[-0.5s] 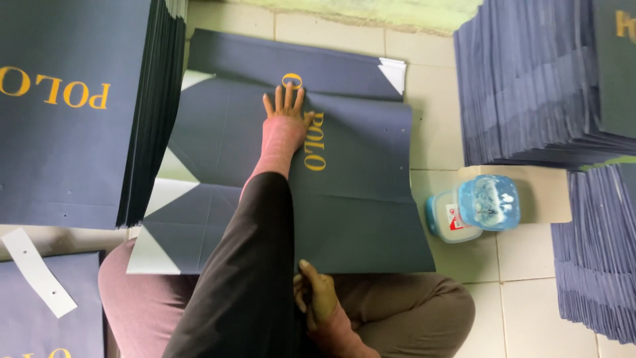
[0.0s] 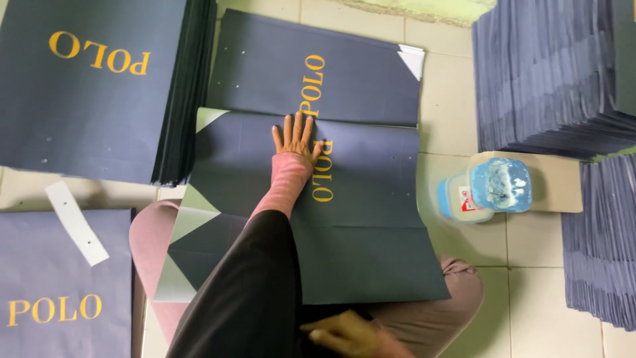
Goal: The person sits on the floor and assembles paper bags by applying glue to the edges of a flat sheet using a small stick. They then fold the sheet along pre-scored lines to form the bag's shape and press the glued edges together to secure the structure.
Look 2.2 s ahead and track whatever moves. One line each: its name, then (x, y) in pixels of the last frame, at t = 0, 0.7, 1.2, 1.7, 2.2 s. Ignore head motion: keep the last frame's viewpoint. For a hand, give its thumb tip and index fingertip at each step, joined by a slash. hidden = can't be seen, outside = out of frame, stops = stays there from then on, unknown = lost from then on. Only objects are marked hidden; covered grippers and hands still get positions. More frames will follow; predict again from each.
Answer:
left hand: (321, 142)/(310, 117) (287, 134)/(282, 112) (249, 124)/(235, 104) (234, 127)/(224, 108) (240, 126)/(231, 106)
right hand: (314, 336)/(303, 331) (352, 135)/(351, 119) (397, 130)/(419, 119) (243, 135)/(240, 109) (368, 137)/(374, 120)

